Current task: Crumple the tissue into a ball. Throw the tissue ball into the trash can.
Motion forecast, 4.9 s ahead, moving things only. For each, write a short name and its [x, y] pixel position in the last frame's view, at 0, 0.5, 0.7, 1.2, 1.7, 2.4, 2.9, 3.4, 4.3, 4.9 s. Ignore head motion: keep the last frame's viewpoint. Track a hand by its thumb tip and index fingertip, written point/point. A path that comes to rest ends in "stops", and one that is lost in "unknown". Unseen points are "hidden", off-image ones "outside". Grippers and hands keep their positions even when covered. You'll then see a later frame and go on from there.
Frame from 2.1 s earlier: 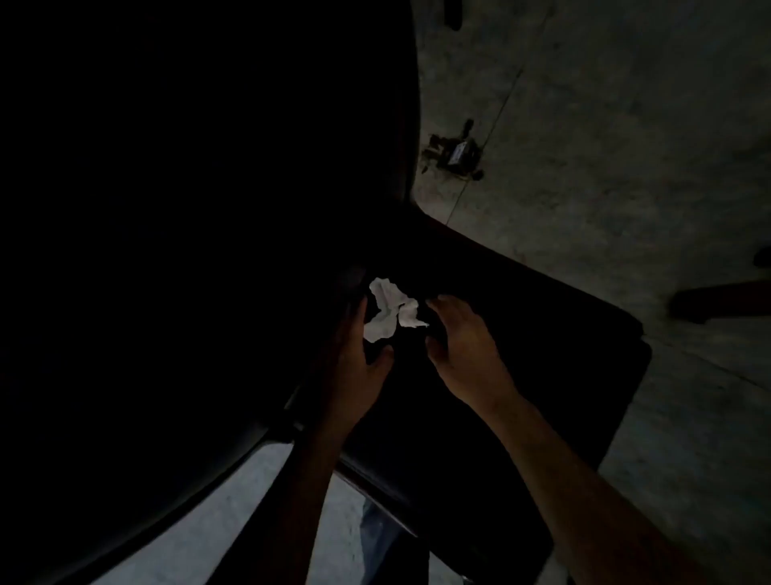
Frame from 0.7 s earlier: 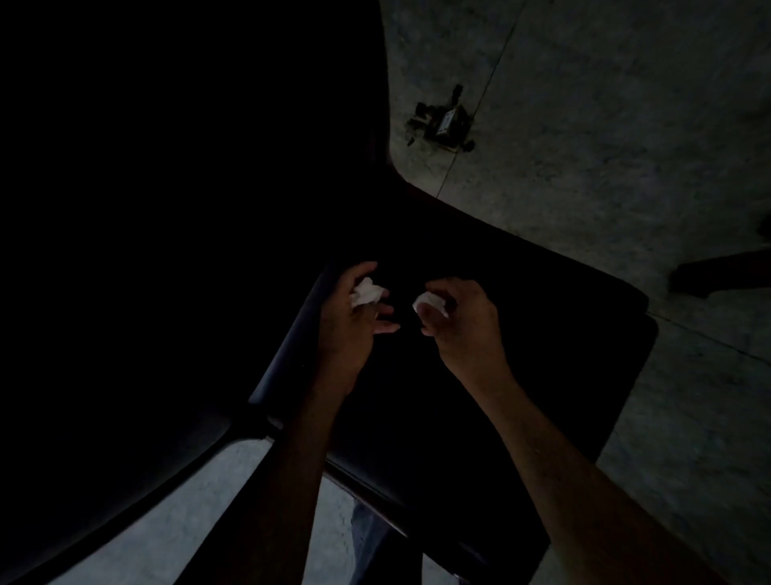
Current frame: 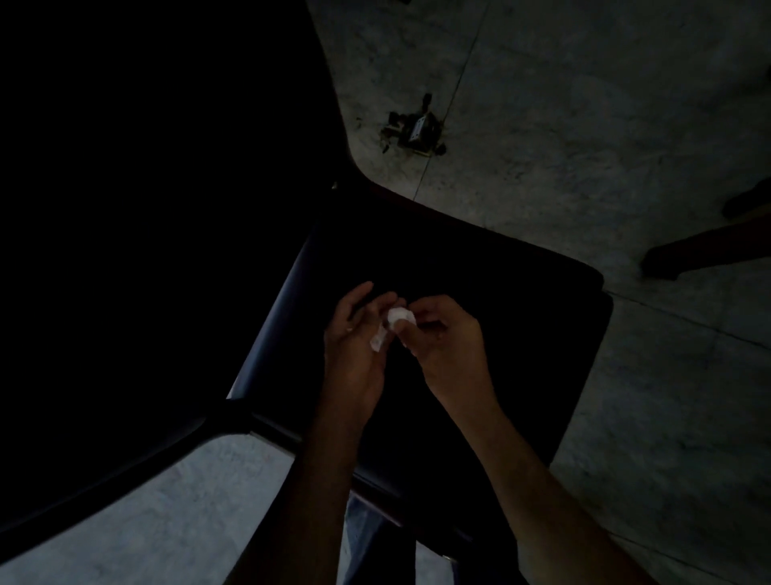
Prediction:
white tissue wad: [377, 337] [408, 347] [404, 354] [444, 440] hidden hidden hidden hidden hidden hidden
left hand: [377, 309]/[377, 287] [428, 331]/[439, 323] [426, 341]/[437, 336] [552, 403]/[493, 402] unknown
right hand: [395, 319]/[401, 317] [424, 349]/[415, 353] [456, 365]/[450, 347] outside/[753, 300] unknown

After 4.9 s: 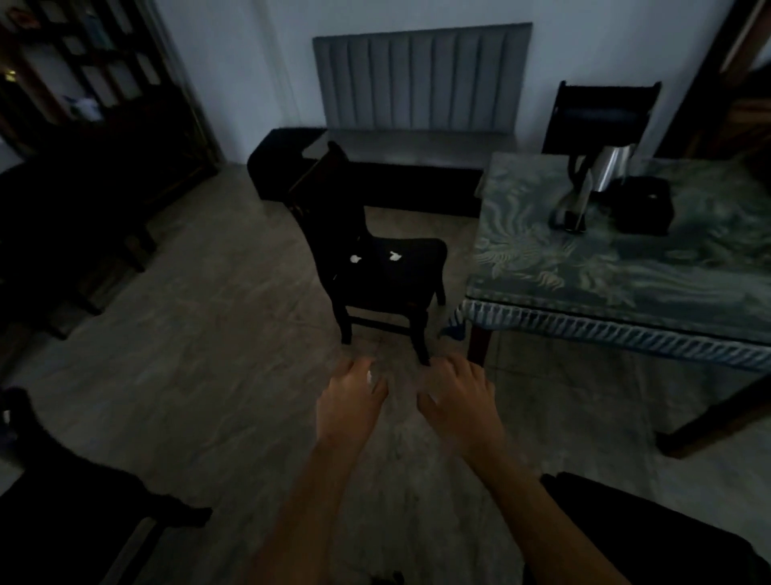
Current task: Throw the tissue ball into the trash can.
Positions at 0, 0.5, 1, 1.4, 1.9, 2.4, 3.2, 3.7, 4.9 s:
white tissue wad: [370, 378] [343, 273] [332, 193] [350, 169] [360, 190] [365, 243] [365, 255] [365, 256] [351, 266]
left hand: [384, 373]/[375, 360] [351, 268]/[346, 260] [341, 189]/[337, 185] [357, 165]/[353, 163] [366, 186]/[362, 186] [371, 240]/[368, 240] [367, 251]/[369, 250] [365, 253]/[369, 250] [353, 262]/[353, 264]
right hand: [422, 391]/[434, 370] [381, 280]/[396, 262] [366, 193]/[380, 181] [377, 173]/[387, 166] [384, 197]/[393, 192] [390, 251]/[395, 244] [381, 248]/[382, 250] [368, 255]/[368, 255] [357, 263]/[358, 261]

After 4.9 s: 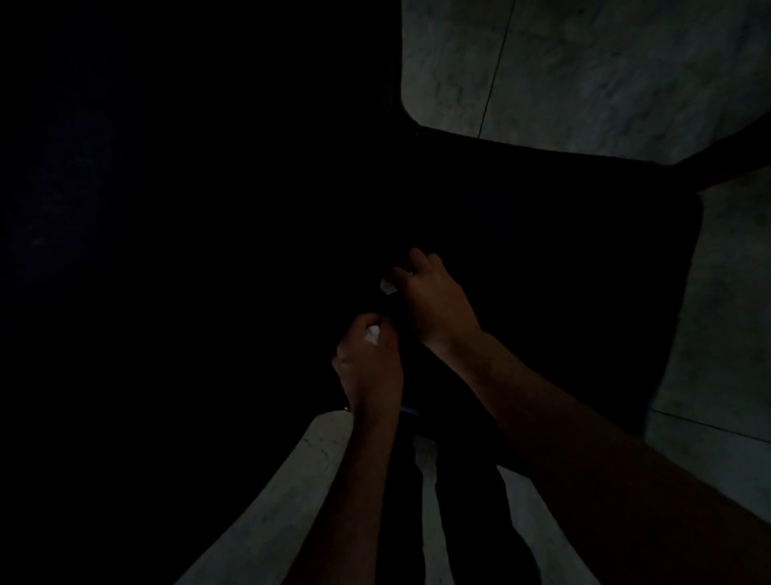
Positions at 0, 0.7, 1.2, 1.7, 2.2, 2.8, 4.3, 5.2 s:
white tissue wad: [372, 334] [422, 321] [435, 306] [483, 224] hidden hidden hidden hidden
small crumpled white tissue: [388, 286] [451, 312] hidden hidden hidden hidden hidden hidden
left hand: [378, 320]/[379, 316] [425, 300]/[404, 270] [467, 293]/[465, 289] [549, 204]/[520, 208] unknown
right hand: [390, 302]/[391, 283] [444, 313]/[445, 313] [459, 342]/[445, 337] [642, 228]/[667, 143] unknown

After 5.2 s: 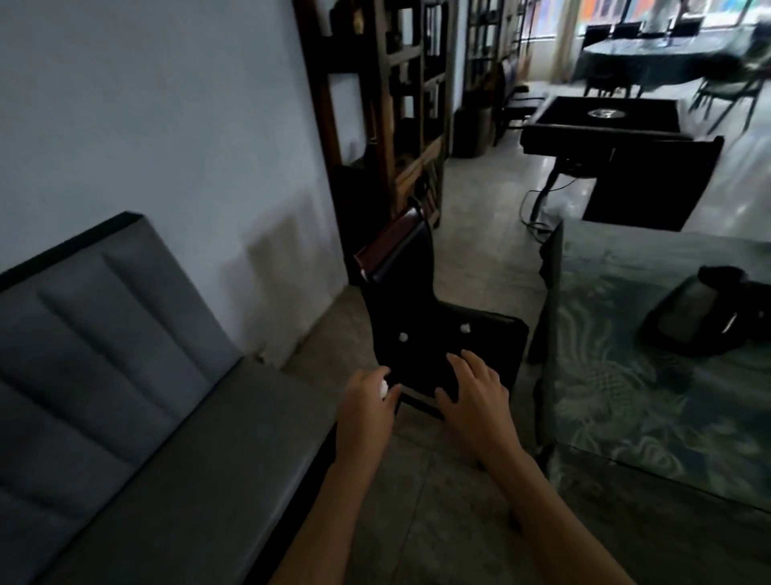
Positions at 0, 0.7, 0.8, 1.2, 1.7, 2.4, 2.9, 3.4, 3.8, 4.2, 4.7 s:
white tissue wad: [383, 388] [428, 251] [431, 243] [437, 240] [437, 287] [433, 323] [433, 318] [410, 331] [400, 347] [400, 348] [411, 338]
small crumpled white tissue: [465, 328] [465, 328] [465, 328] [465, 328] [465, 328] [460, 333] [437, 317] hidden hidden hidden hidden
small white tissue ball: [402, 337] [402, 337] [402, 337] [402, 337] [402, 337] [402, 337] [402, 337] [402, 337] [402, 337] [403, 338] [435, 329]
left hand: [398, 390]/[386, 372] [439, 249]/[433, 241] [441, 241]/[436, 235] [445, 239]/[442, 235] [447, 284]/[443, 284] [436, 318]/[437, 317] [436, 305]/[435, 317] [416, 327]/[418, 327] [403, 347]/[407, 343] [403, 347]/[406, 344] [416, 333]/[417, 333]
right hand: [437, 388]/[452, 352] [463, 257]/[477, 242] [462, 250]/[476, 236] [465, 244]/[477, 234] [467, 307]/[473, 298] [458, 332]/[459, 332] [439, 316]/[439, 316] [420, 323]/[415, 325] [404, 337]/[407, 329] [403, 336]/[404, 333] [435, 326]/[434, 330]

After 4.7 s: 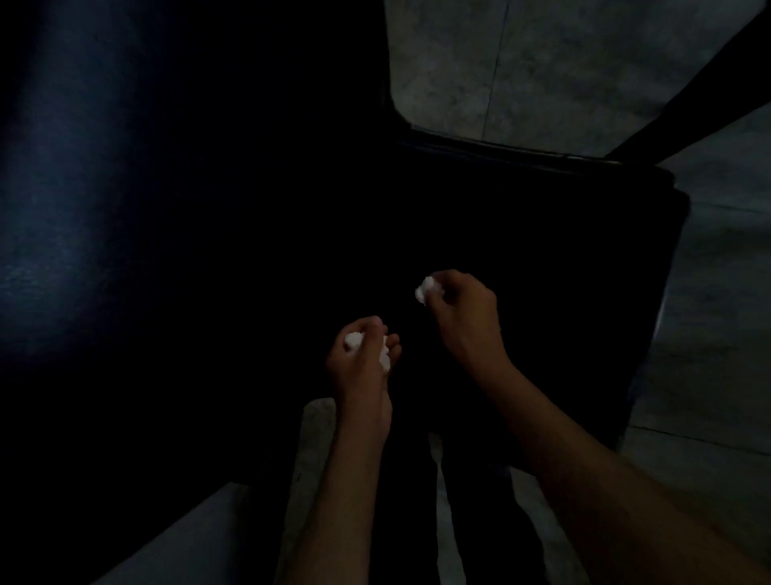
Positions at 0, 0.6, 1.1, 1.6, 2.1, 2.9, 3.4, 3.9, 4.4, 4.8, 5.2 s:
white tissue wad: [365, 347] [430, 303] [437, 274] [455, 192] hidden hidden hidden hidden hidden hidden hidden
small white tissue ball: [428, 289] [464, 291] hidden hidden hidden hidden hidden hidden hidden hidden hidden
left hand: [374, 322]/[377, 322] [461, 275]/[454, 273] [468, 276]/[465, 267] [528, 199]/[540, 213] unknown
right hand: [429, 283]/[425, 288] [455, 302]/[454, 306] [496, 313]/[485, 296] [727, 151]/[740, 41] unknown

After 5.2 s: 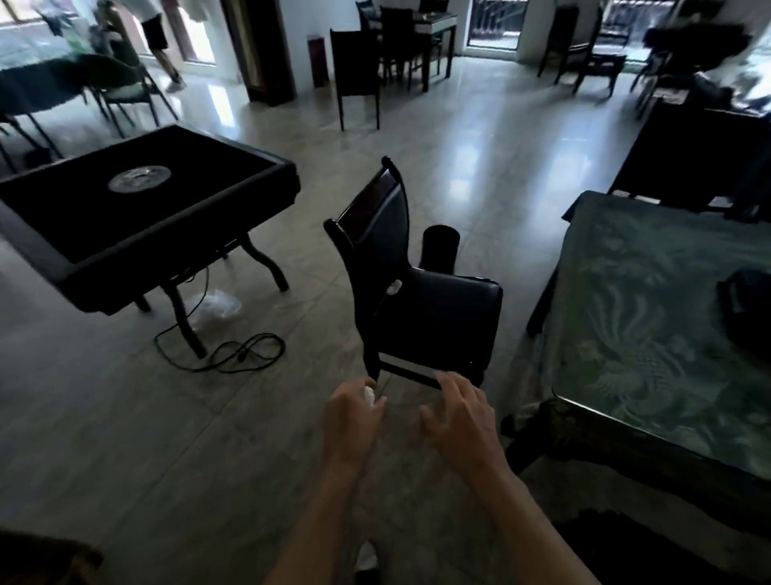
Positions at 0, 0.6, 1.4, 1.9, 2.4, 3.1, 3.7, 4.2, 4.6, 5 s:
white tissue wad: [369, 394] [385, 265] [421, 197] [406, 246] [398, 282] [392, 303] [396, 297] [404, 293] [399, 299] [392, 305]
small white tissue ball: hidden [396, 285] [396, 285] [396, 285] [396, 285] [395, 288] [418, 294] [411, 292] hidden hidden
left hand: [384, 399]/[373, 386] [397, 267]/[391, 256] [430, 199]/[425, 194] [416, 244]/[410, 243] [405, 280]/[399, 278] [397, 302]/[394, 299] [404, 293]/[400, 294] [408, 286]/[407, 288] [408, 297]/[406, 296] [400, 304]/[398, 301]
right hand: [421, 408]/[436, 372] [428, 272]/[445, 254] [451, 201]/[461, 193] [426, 244]/[436, 237] [405, 280]/[411, 271] [394, 289]/[395, 283] [417, 288]/[419, 289] [411, 288]/[413, 291] [409, 297]/[408, 299] [400, 291]/[390, 284]

